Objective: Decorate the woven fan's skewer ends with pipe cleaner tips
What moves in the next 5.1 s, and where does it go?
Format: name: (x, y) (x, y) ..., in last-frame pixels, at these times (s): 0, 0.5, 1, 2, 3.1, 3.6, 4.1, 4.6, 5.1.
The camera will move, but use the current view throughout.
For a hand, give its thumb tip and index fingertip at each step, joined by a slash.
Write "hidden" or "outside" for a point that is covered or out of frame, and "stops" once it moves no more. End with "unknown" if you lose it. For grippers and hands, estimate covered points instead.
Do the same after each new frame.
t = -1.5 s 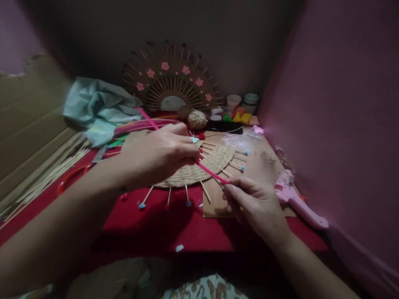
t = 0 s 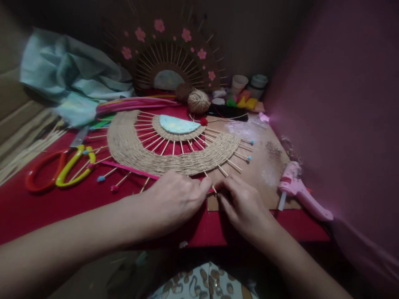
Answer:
pink pipe cleaner: (153, 177) (146, 173) (150, 174) (153, 180) (182, 263) (182, 258) (197, 269) (229, 257) (226, 256)
left hand: (198, 190)/(208, 184) (198, 187)/(196, 191) (198, 186)/(200, 188) (203, 199)/(201, 200) (214, 185)/(217, 189) (216, 183)/(214, 188) (216, 182)/(213, 186) (212, 178)/(210, 185) (212, 179)/(212, 186)
right hand: (222, 193)/(217, 193) (215, 196)/(217, 193) (217, 191)/(218, 195) (222, 187)/(219, 195) (219, 189)/(215, 192) (219, 190)/(215, 191) (213, 189)/(221, 199) (221, 182)/(230, 197) (219, 180)/(226, 197)

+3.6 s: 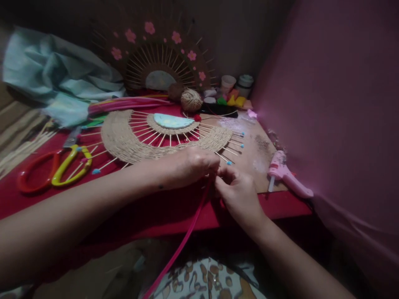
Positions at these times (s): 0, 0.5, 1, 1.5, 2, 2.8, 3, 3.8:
pink pipe cleaner: (185, 239) (200, 245) (228, 232) (225, 232) (211, 250) (239, 235) (231, 239) (246, 241)
right hand: (215, 178)/(212, 180) (210, 175)/(218, 184) (217, 169)/(225, 182) (215, 168)/(222, 182) (213, 188)/(208, 183) (219, 171)/(219, 181) (218, 174)/(215, 182) (217, 176)/(214, 184)

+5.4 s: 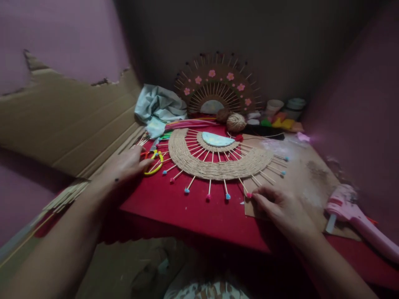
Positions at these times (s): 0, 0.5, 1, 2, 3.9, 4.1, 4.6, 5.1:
pink pipe cleaner: (254, 195) (255, 197) outside outside (260, 191) (259, 189) (255, 193) (255, 195)
scissors with red and yellow handles: (150, 154) (133, 167) (220, 245) (253, 245) (148, 149) (148, 152) stops
left hand: (156, 159)/(147, 154) (131, 172)/(125, 164) (228, 287)/outside (266, 269)/(272, 284) (164, 146)/(161, 148) (226, 170)/(228, 172) (247, 186)/(241, 190) (251, 188)/(249, 193)
right hand: (255, 193)/(253, 201) (259, 196)/(255, 199) (262, 196)/(259, 201) (263, 195)/(261, 200) (250, 191)/(252, 203) (250, 193)/(250, 200) stops

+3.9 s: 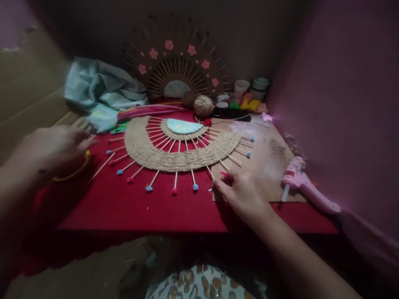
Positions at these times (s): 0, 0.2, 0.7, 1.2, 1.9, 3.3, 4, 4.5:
pink pipe cleaner: (226, 176) (226, 175) (221, 180) (221, 181) (219, 186) (223, 181) (252, 161) (244, 163)
left hand: (112, 140)/(109, 143) (188, 160)/(192, 162) (214, 173)/(209, 178) (217, 175)/(216, 180) (216, 174)/(216, 182) (215, 176)/(219, 183) (216, 159)/(218, 163) (237, 160)/(235, 161)
right hand: (217, 178)/(219, 190) (217, 180)/(218, 187) (218, 181)/(220, 185) (218, 181)/(220, 183) (219, 185)/(218, 187) (220, 180)/(220, 184) (258, 166)/(249, 164) (251, 161)/(243, 162)

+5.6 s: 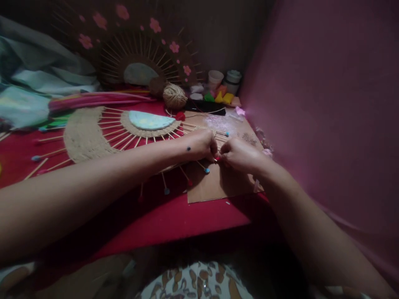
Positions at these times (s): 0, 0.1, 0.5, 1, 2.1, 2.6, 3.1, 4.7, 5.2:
pink pipe cleaner: (219, 157) (219, 157) (219, 156) (217, 160) (271, 209) (219, 161) (215, 162) (214, 170) (215, 168)
woven twine fan with skewers: (143, 140) (143, 140) (143, 140) (143, 140) (143, 140) (139, 135) (139, 140) (145, 148) (145, 148)
left hand: (213, 160)/(215, 159) (213, 159)/(215, 160) (213, 159)/(215, 160) (212, 159)/(214, 159) (211, 162)/(211, 162) (214, 159)/(213, 160) (213, 164)/(211, 164) outside/(28, 179) unknown
right hand: (221, 157)/(224, 165) (221, 158)/(224, 166) (220, 157)/(223, 167) (221, 162)/(217, 164) (217, 163)/(213, 163) (217, 174)/(212, 175) (214, 162)/(218, 172) (218, 170)/(215, 172) (222, 168)/(218, 171)

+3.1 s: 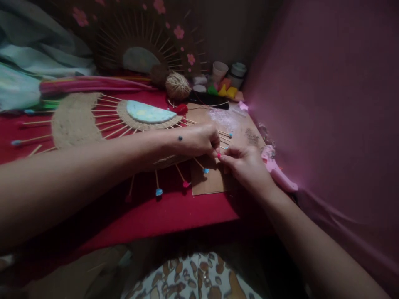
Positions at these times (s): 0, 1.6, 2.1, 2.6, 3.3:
pink pipe cleaner: (219, 155) (217, 163) (218, 162) (218, 161) (222, 160)
scissors with red and yellow handles: hidden outside hidden hidden (221, 196)
woven twine fan with skewers: (140, 130) (147, 139) stops
left hand: (217, 157)/(214, 158) outside/(19, 166) unknown
right hand: (219, 156)/(222, 165) (221, 163)/(217, 166) (225, 162)/(221, 165) stops

